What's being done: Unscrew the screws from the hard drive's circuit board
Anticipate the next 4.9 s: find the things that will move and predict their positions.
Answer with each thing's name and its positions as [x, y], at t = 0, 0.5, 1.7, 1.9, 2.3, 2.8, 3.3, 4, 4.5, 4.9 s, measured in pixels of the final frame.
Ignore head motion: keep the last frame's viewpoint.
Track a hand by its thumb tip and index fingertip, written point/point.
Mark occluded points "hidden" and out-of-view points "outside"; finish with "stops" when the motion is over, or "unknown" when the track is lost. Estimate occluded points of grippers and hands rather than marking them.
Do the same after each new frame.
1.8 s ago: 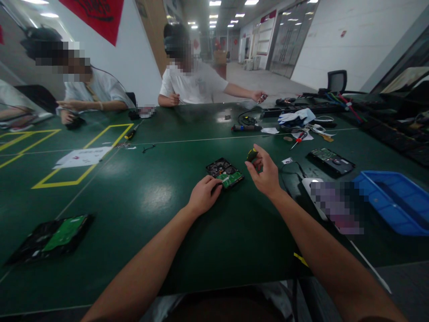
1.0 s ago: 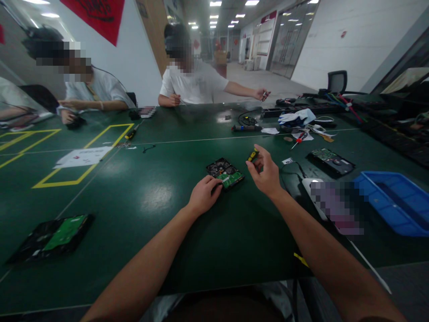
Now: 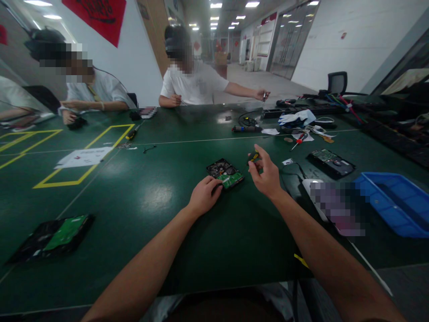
black and yellow screwdriver: [253, 158] [251, 157] [251, 156] [250, 155] [252, 154] [252, 156] [252, 154] [251, 153] [247, 151] [242, 149]
right hand: [251, 164]/[255, 145] [249, 164]/[253, 146] [250, 162]/[255, 145] [250, 161]/[254, 145] [251, 161]/[256, 145] [251, 161]/[256, 145] [252, 161]/[255, 144] [255, 158]/[256, 143] [250, 155]/[248, 142] [247, 145]/[241, 141]

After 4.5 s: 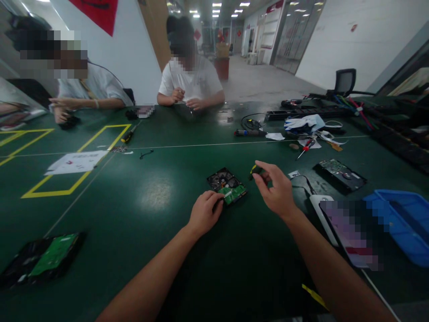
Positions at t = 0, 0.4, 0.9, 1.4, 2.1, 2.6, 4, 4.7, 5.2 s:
right hand: [257, 176]/[256, 161] [255, 166]/[248, 160] [251, 163]/[256, 163] [257, 160]/[249, 156] [249, 161]/[248, 163] [246, 164]/[251, 163] [253, 154]/[249, 157] [251, 154]/[246, 159] [251, 156]/[247, 154]

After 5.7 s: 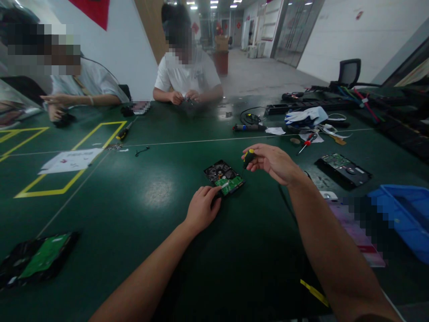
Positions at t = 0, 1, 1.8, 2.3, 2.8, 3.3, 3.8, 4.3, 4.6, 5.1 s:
right hand: [252, 149]/[245, 151] [252, 151]/[246, 150] [248, 152]/[244, 152] [249, 149]/[245, 151] [249, 153]/[249, 155] [246, 154]/[243, 158] [248, 153]/[249, 153] [249, 154]/[249, 157] [245, 152]/[240, 157] [243, 153]/[238, 155]

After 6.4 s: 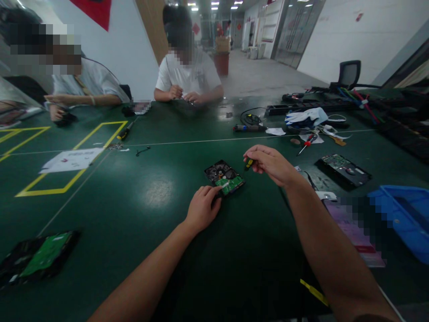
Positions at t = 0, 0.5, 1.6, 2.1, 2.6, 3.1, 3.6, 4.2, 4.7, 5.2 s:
right hand: [247, 154]/[247, 157] [244, 156]/[239, 160] [250, 151]/[246, 151] [249, 153]/[243, 154] [249, 150]/[243, 151] [251, 152]/[254, 155] [247, 148]/[244, 153] [249, 151]/[253, 154] [248, 148]/[244, 151] [250, 153]/[253, 154]

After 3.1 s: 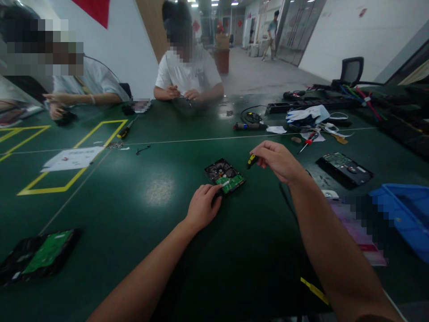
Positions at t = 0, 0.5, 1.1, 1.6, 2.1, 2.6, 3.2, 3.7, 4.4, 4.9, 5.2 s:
right hand: [252, 151]/[254, 154] [247, 147]/[244, 151] [250, 149]/[253, 153] [249, 146]/[244, 149] [250, 151]/[253, 153] [247, 148]/[242, 151] [249, 153]/[253, 154] [247, 150]/[242, 152] [249, 151]/[247, 150] [251, 150]/[244, 151] [249, 153]/[243, 151]

